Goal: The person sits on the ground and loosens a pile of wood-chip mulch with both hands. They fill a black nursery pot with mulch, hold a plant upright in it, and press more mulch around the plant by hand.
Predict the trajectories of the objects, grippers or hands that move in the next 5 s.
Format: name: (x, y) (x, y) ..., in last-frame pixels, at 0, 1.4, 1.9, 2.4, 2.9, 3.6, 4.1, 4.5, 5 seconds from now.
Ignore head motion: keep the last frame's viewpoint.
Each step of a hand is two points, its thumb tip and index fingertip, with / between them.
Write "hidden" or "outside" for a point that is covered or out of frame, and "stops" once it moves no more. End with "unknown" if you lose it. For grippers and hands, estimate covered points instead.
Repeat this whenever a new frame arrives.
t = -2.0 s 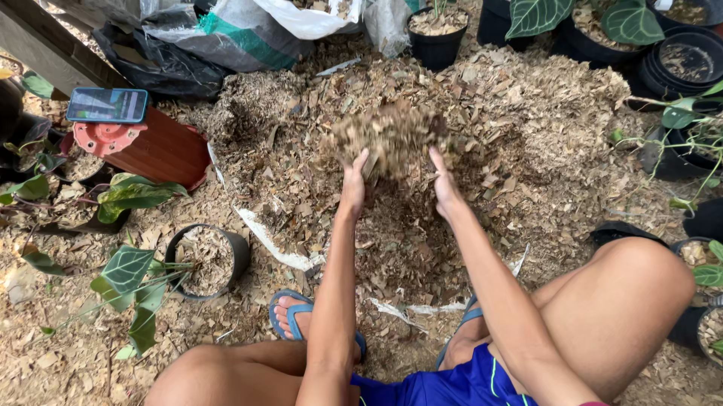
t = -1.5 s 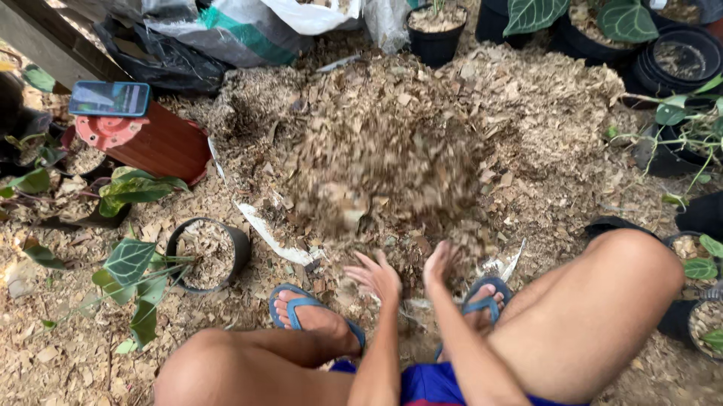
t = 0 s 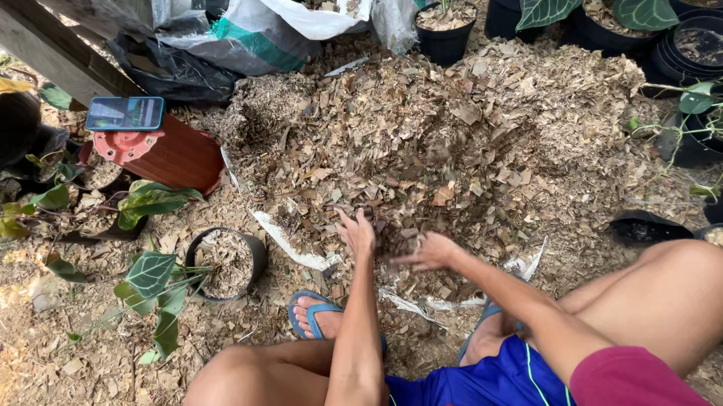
pile of wood-chip mulch: (390, 175) (406, 167) (410, 167) (416, 165) (417, 142) (391, 166) stops
left hand: (358, 208)/(335, 210) (386, 188)/(374, 208) (396, 179)/(390, 186) (396, 178)/(397, 188) (363, 128)/(348, 145) (374, 175)/(377, 190) (387, 176)/(357, 162) (416, 195)/(394, 180) (455, 194)/(444, 201)
right hand: (415, 275)/(393, 260) (454, 170)/(438, 199) (441, 171)/(425, 198) (448, 169)/(431, 190) (479, 114)/(461, 133) (446, 165)/(456, 140) (485, 155)/(484, 155) (481, 156)/(480, 156) (475, 158)/(478, 156)

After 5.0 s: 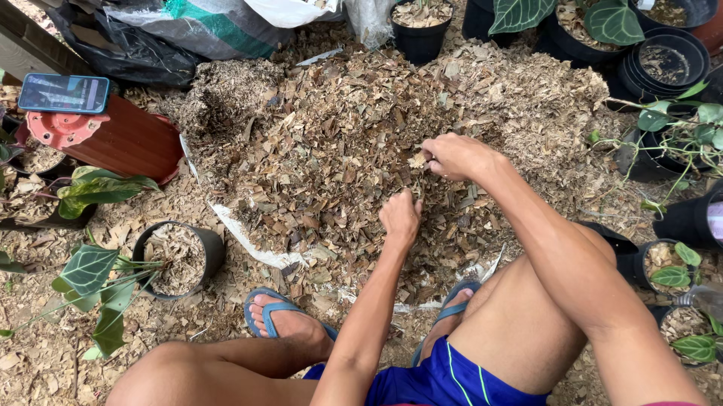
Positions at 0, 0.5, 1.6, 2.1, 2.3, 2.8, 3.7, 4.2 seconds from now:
left hand: (418, 198)/(407, 204) (411, 185)/(409, 185) (323, 191)/(331, 194) (176, 266)/(182, 259) (91, 374)/(110, 339) (211, 248)/(216, 235) (329, 234)/(312, 227) (423, 213)/(417, 188)
right hand: (435, 165)/(438, 163) (416, 187)/(410, 179) (394, 176)/(399, 174) (402, 176)/(405, 169) (398, 173)/(400, 163) (410, 170)/(388, 150) (408, 244)/(401, 244) (402, 220)/(403, 210)

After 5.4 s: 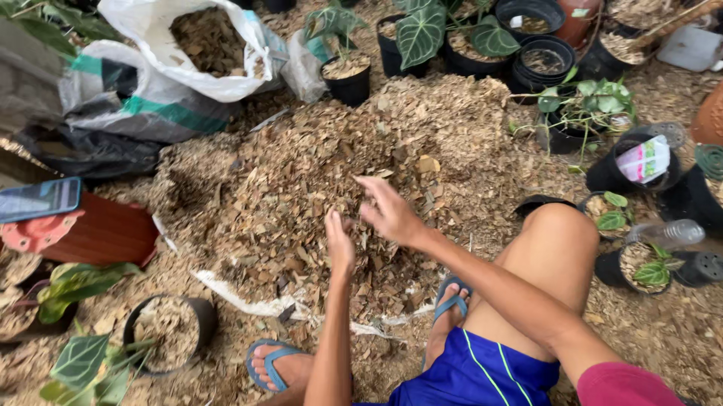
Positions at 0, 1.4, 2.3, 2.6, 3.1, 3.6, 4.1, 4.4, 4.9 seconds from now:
black plastic nursery pot: (169, 334) (179, 305) (301, 203) (305, 172) (350, 170) (358, 173) (360, 170) (362, 165) (376, 138)
veined-leaf anthurium plant with root ball: (99, 364) (99, 321) (243, 168) (256, 116) (362, 83) (397, 84) (421, 88) (425, 87) (444, 64)
left hand: (333, 214)/(337, 209) (204, 325)/(187, 346) (302, 248)/(280, 249) (261, 238)/(269, 228) (306, 201)/(329, 186) (329, 197)/(342, 179) (331, 196)/(339, 179) (340, 192)/(346, 178) (358, 154)/(341, 136)
right hand: (356, 206)/(353, 196) (378, 210)/(361, 192) (340, 188)/(334, 185) (352, 165)/(348, 171) (400, 163)/(393, 148) (391, 147)/(389, 149) (383, 153)/(386, 140) (384, 155)/(381, 137) (402, 121)/(402, 137)

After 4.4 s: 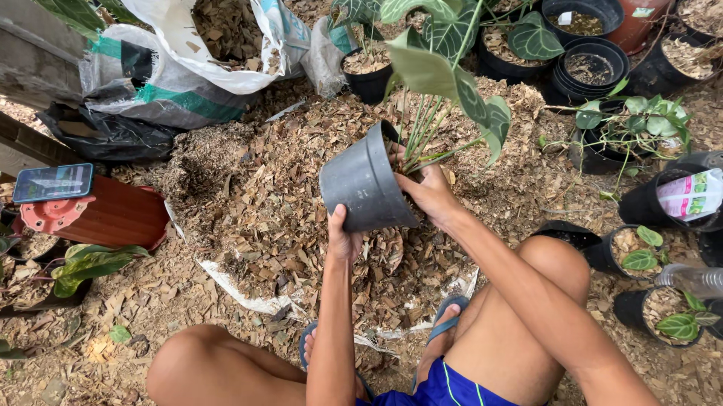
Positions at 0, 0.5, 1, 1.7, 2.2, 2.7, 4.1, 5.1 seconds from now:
black plastic nursery pot: (366, 180) (382, 155) (395, 101) (381, 142) (180, 236) (203, 310) hidden hidden
veined-leaf anthurium plant with root ball: (437, 111) (459, 91) (531, 88) (554, 93) (553, 89) (550, 87) (509, 101) (509, 102)
left hand: (340, 209)/(351, 189) (357, 176)/(346, 149) (374, 115)/(341, 89) (393, 176)/(352, 114) (159, 268)/(177, 231) (175, 334)/(176, 325) (497, 162)/(482, 114) (488, 115)/(473, 107)
right hand: (388, 177)/(388, 155) (411, 141)/(410, 157) (517, 89)/(499, 86) (531, 95)/(543, 110) (526, 99)/(533, 113) (522, 95)/(532, 106) (494, 122)/(504, 120) (497, 126)/(509, 106)

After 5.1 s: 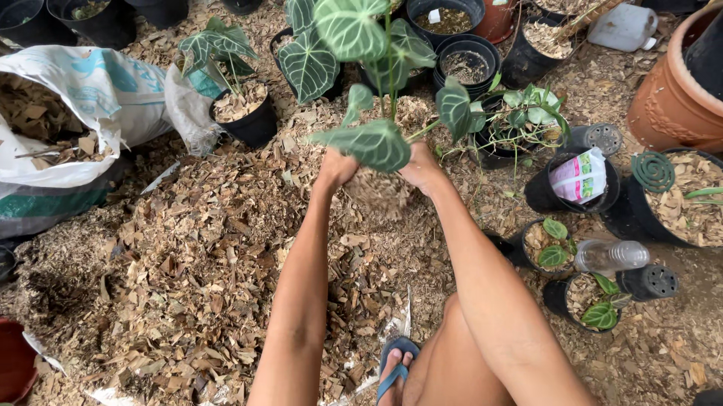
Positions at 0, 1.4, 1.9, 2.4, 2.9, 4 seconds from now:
veined-leaf anthurium plant with root ball: (386, 130) (394, 123) (402, 123) (397, 126) (389, 123) (370, 139)
left hand: (370, 148)/(356, 139) (369, 190)/(357, 145) (362, 178)/(332, 139) (365, 193)/(353, 157) (395, 184)/(371, 149) (377, 187)/(362, 159)
right hand: (380, 161)/(388, 135) (384, 161)/(395, 139) (385, 154)/(406, 137) (384, 157)/(403, 140) (380, 161)/(389, 145) (388, 154)/(392, 135)

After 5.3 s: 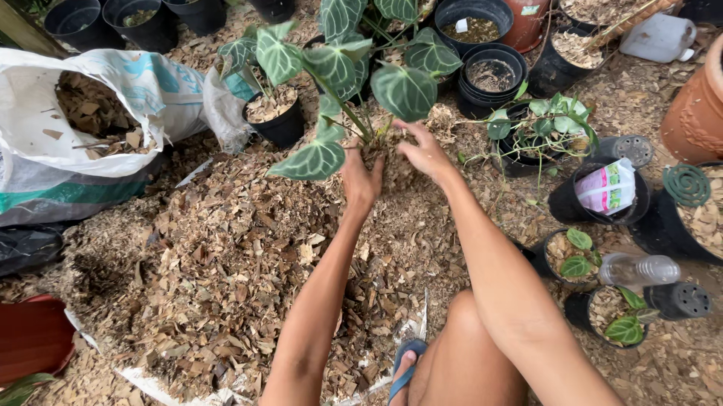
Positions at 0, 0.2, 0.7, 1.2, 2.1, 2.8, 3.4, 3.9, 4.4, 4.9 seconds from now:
veined-leaf anthurium plant with root ball: (364, 122) (379, 130) (372, 125) (378, 135) (418, 122) (410, 116) (418, 118) (412, 116) (420, 120) (411, 139)
left hand: (378, 160)/(357, 139) (387, 175)/(388, 175) (359, 168)/(361, 167) (353, 170)/(359, 173) (353, 156)/(345, 160) (342, 156)/(359, 161) (356, 153)/(327, 138) (381, 175)/(366, 158) (369, 160)/(371, 165) (377, 170)/(358, 185)
right hand: (397, 149)/(394, 124) (384, 170)/(385, 145) (388, 164)/(389, 147) (391, 160)/(394, 151) (391, 146)/(406, 140) (388, 143)/(384, 136) (393, 147)/(389, 133) (394, 151)/(388, 145) (393, 151)/(391, 142) (407, 157)/(407, 155)

